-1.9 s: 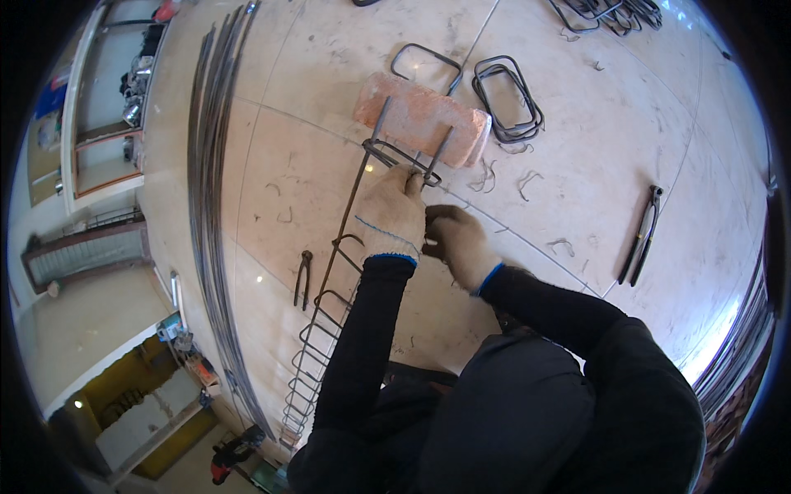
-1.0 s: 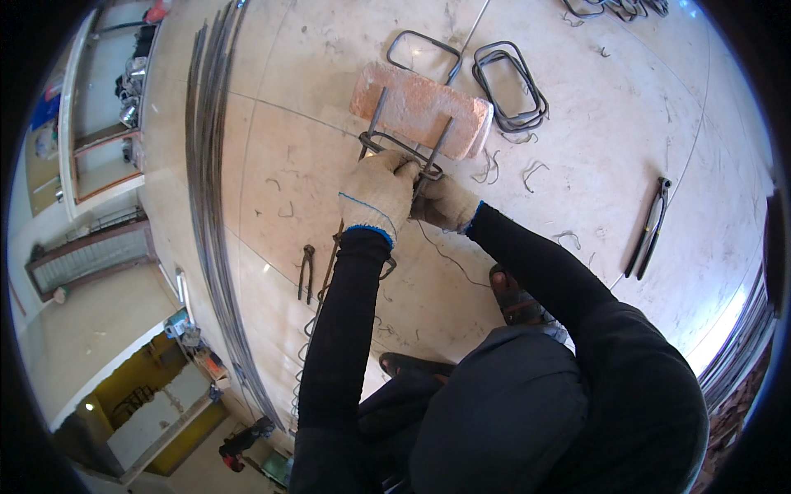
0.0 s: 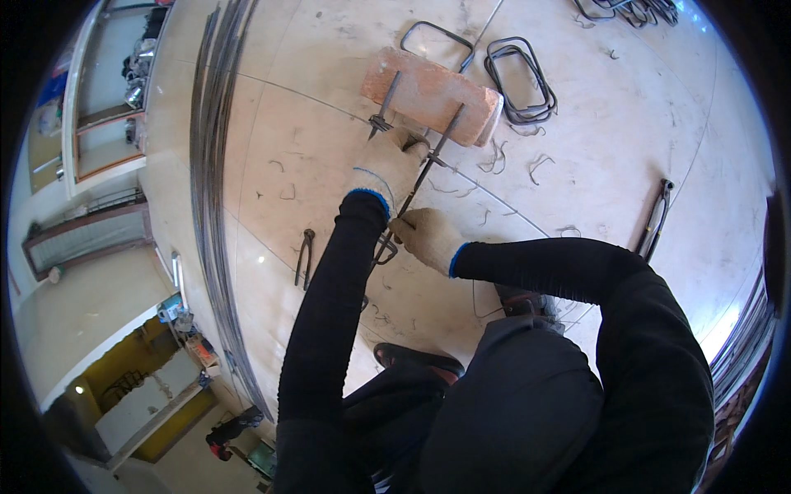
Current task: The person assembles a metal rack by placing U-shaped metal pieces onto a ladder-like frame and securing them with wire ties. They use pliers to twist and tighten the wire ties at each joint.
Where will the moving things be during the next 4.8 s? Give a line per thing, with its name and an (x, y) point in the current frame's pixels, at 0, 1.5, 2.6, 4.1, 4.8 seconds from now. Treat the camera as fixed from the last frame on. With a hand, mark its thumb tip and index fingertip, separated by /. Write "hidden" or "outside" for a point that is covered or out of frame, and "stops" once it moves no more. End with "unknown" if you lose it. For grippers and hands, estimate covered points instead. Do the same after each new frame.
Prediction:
long rebar cage frame: (381, 251) (382, 248) (354, 241) (362, 242) (364, 235)
thin tie wire: (409, 222) (451, 188) (504, 195) (524, 222) (459, 266)
left hand: (418, 145)/(417, 143) (423, 143)/(418, 143) (424, 147)/(419, 146) (411, 159)/(419, 158) (429, 169)/(426, 163)
right hand: (394, 224)/(403, 236) (466, 189)/(466, 188) (520, 216)/(523, 204) (447, 172)/(451, 173) (424, 167)/(423, 174)

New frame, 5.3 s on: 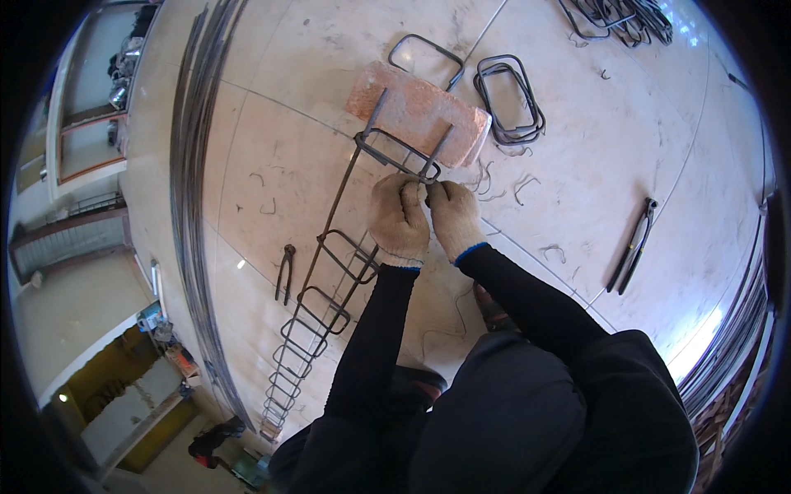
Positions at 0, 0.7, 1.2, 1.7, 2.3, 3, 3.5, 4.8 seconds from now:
long rebar cage frame: (345, 257) (338, 265) (358, 274) (358, 267) (328, 252) (332, 259) stops
thin tie wire: (449, 294) (424, 188) (440, 309) (396, 276) (410, 268) (422, 272) (417, 271) (431, 270)
left hand: (411, 184)/(410, 178) (416, 189)/(416, 179) (415, 155)/(412, 181) (406, 165)/(413, 177) (404, 155)/(414, 165) (389, 165)/(406, 173) (389, 165)/(407, 177) (402, 164)/(415, 166)
right hand: (428, 190)/(433, 196) (422, 175)/(423, 175) (418, 217)/(405, 196) (410, 194)/(411, 212) (409, 198)/(417, 210) (426, 187)/(430, 170) (424, 185)/(425, 174) (417, 187)/(419, 195)

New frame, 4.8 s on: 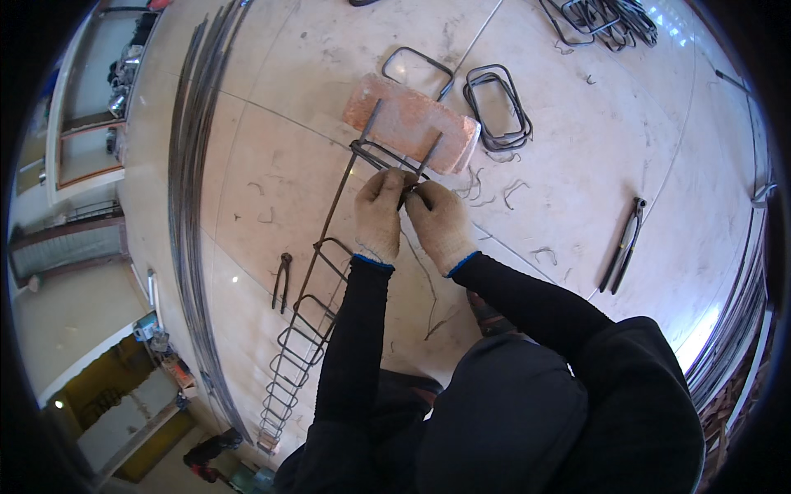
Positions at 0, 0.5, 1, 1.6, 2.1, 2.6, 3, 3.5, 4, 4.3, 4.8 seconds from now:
long rebar cage frame: (334, 259) (334, 259) (334, 259) (334, 259) (334, 259) (334, 259) (334, 259) (334, 259) (334, 259) (334, 259) (343, 274)
thin tie wire: (426, 274) (438, 274) (435, 256) (415, 195) (448, 243) (422, 205) (413, 196) (413, 295) (396, 306) (388, 296) (414, 257)
long pincers with black and yellow grips: (625, 243) (625, 243) (625, 243) (625, 243) (625, 243) (631, 236) (572, 238) (403, 253) (408, 256) (406, 255) (428, 242)
left hand: (397, 171)/(410, 174) (392, 195)/(395, 195) (394, 201)/(388, 190) (414, 193)/(411, 183) (405, 172)/(400, 195) (392, 176)/(408, 178) (390, 196)/(414, 201) (401, 206)/(419, 217) (412, 209)/(417, 226) (412, 208)/(418, 229) (366, 149)/(348, 135)
right hand: (412, 194)/(414, 202) (408, 169)/(413, 167) (419, 176)/(434, 165) (411, 173)/(412, 169) (467, 221)/(462, 211) (613, 244)/(629, 238) (578, 248)/(565, 225) (448, 244)/(428, 225) (435, 251)/(426, 230) (448, 247)/(432, 229) (452, 222)/(462, 218)

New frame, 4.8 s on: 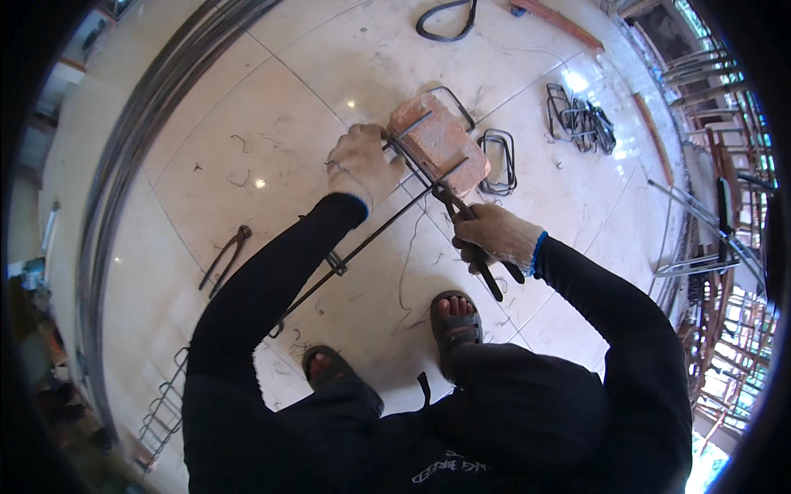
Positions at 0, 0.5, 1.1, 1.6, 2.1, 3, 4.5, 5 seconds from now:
long rebar cage frame: (331, 259) (328, 260) (318, 240) (318, 240) (318, 240) (318, 240) (333, 263) (335, 263)
thin tie wire: (407, 259) (441, 260) (431, 268) (441, 220) (381, 296) (410, 294) (410, 266) (427, 264)
left hand: (394, 151)/(379, 132) (394, 143)/(397, 125) (424, 187)/(411, 167) (439, 243)/(427, 238) (429, 236)/(430, 236) (474, 194)/(469, 220) (382, 141)/(383, 128) (388, 139)/(384, 128)
right hand: (457, 234)/(458, 234) (481, 244)/(471, 245) (478, 245)/(484, 242) (477, 241)/(470, 234) (485, 237)/(481, 238) (490, 235)/(474, 249) (456, 255)/(455, 264) (455, 258)/(476, 255)

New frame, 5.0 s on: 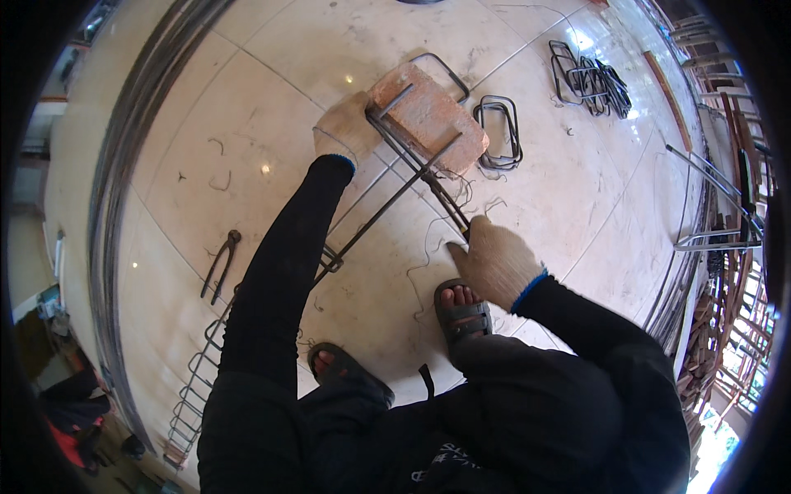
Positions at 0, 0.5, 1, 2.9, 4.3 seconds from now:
long rebar cage frame: (330, 258) (311, 256) (305, 256) (314, 243) (314, 243)
thin tie wire: (426, 253) (438, 216) (439, 218) (421, 283) hidden
long pincers with black and yellow grips: (461, 222) (433, 243) (457, 234) (458, 242) (448, 229)
left hand: (373, 117)/(369, 106) (362, 127)/(344, 117) (356, 131)/(340, 123) (455, 193)/(472, 215) (455, 206)/(464, 219)
right hand: (456, 245)/(481, 240) (442, 262)/(404, 244) (447, 234)/(461, 255) (461, 249)/(445, 252) (429, 261)/(432, 269)

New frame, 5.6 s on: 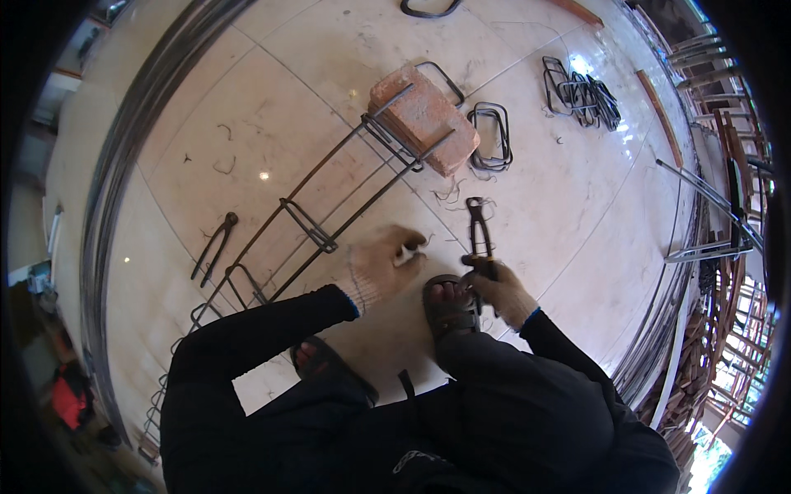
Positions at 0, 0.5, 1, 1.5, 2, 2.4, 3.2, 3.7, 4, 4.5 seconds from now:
long rebar cage frame: (308, 225) (320, 236) (308, 218) (308, 218) (308, 218) (324, 223) (327, 231) (324, 236) (322, 239) (330, 251)
long pincers with black and yellow grips: (482, 253) (500, 253) (484, 254) (463, 271) (490, 204) (420, 125) (462, 152) (481, 193) (475, 205) (480, 201)
left hand: (423, 252)/(417, 235) (370, 125)/(361, 113) (459, 235)/(440, 205) (435, 216)/(451, 243) (396, 193)/(384, 172) (359, 135)/(352, 135) (373, 132)/(368, 137) (386, 135)/(381, 141) (384, 134)/(380, 144) (407, 161)/(393, 166)
right hand: (469, 278)/(462, 265) (493, 265)/(489, 262) (495, 287)/(475, 258) (484, 303)/(439, 280) (505, 238)/(496, 225) (444, 124)/(448, 117) (481, 163)/(494, 161) (486, 211)/(496, 209) (482, 225)/(487, 215) (487, 232)/(496, 229)

